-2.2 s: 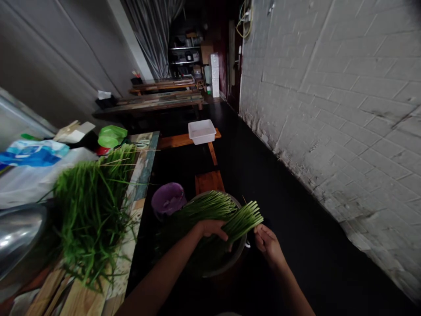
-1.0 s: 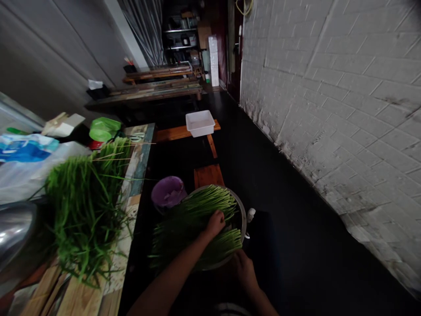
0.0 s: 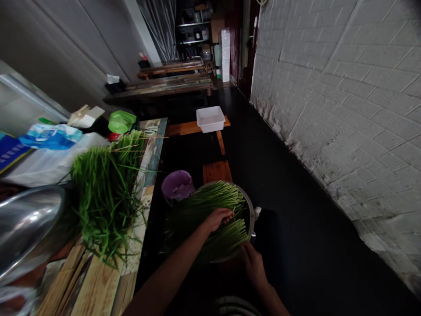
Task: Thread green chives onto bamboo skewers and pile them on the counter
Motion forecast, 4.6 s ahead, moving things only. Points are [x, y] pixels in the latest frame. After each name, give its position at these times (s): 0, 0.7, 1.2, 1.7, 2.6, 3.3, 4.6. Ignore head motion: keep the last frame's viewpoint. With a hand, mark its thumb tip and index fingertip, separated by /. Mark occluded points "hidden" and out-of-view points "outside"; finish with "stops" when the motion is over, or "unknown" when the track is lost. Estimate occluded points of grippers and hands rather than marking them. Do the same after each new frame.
left hand: [233, 211]/[233, 215] [235, 220]/[235, 223] [236, 224]/[234, 230] [237, 236]/[235, 237] [229, 207]/[232, 204] [231, 208]/[229, 210] unknown
right hand: [241, 247]/[237, 247] [242, 245]/[237, 245] [241, 242]/[237, 247] [241, 243]/[237, 247] [241, 241]/[237, 245] [242, 241]/[239, 245] outside

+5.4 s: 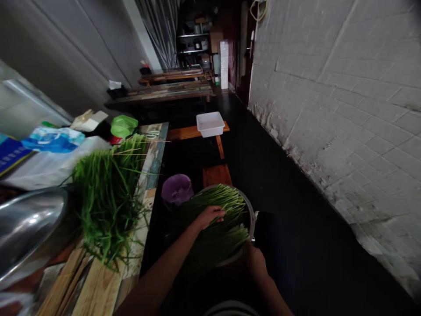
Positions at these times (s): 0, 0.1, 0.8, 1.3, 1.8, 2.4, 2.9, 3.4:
right hand: [245, 249]/[243, 246] [246, 251]/[242, 249] [241, 254]/[235, 247] [241, 253]/[236, 247] [240, 248]/[236, 245] stops

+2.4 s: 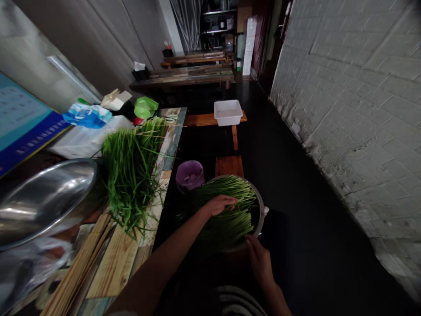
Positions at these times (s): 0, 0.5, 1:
left hand: [237, 202]/[238, 203] [238, 201]/[237, 202] [241, 210]/[239, 210]

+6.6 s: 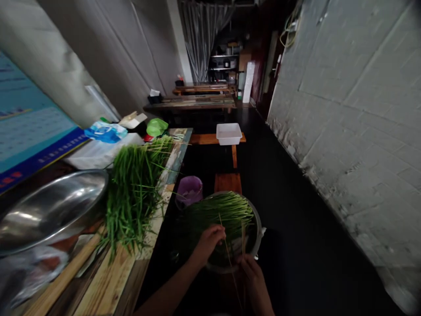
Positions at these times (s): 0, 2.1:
bamboo skewer of green chives: [226, 241] [192, 218]
few loose bamboo skewers: [243, 246] outside
left hand: [226, 232]/[226, 238] [195, 224]/[197, 229]
right hand: [240, 258]/[238, 266] [201, 233]/[200, 247]

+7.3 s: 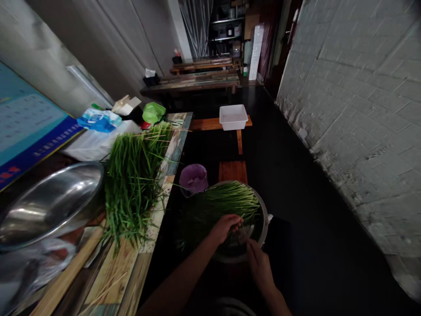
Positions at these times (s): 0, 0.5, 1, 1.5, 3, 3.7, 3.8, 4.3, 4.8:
left hand: [241, 218]/[243, 222] [243, 221]/[244, 225] [242, 205]/[244, 205] [245, 212]/[245, 212] [244, 205]/[245, 206] [249, 213]/[248, 215] stops
right hand: [248, 245]/[242, 240] [248, 246]/[241, 244] [254, 235]/[248, 241] stops

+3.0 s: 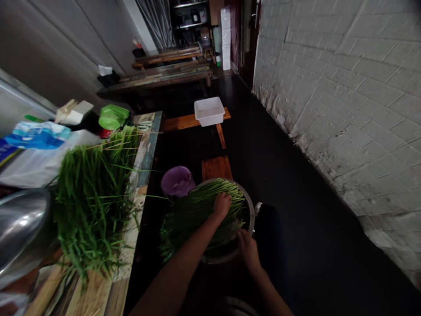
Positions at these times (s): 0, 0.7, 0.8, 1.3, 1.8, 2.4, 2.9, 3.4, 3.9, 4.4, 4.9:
left hand: [229, 201]/[231, 201] [232, 209]/[233, 211] [233, 211]/[233, 212] [232, 210]/[232, 212] [233, 210]/[233, 212] [227, 195]/[229, 194] [232, 205]/[233, 207] [232, 208]/[233, 213] [227, 201]/[228, 202] [231, 204]/[232, 204] [233, 207]/[233, 211]

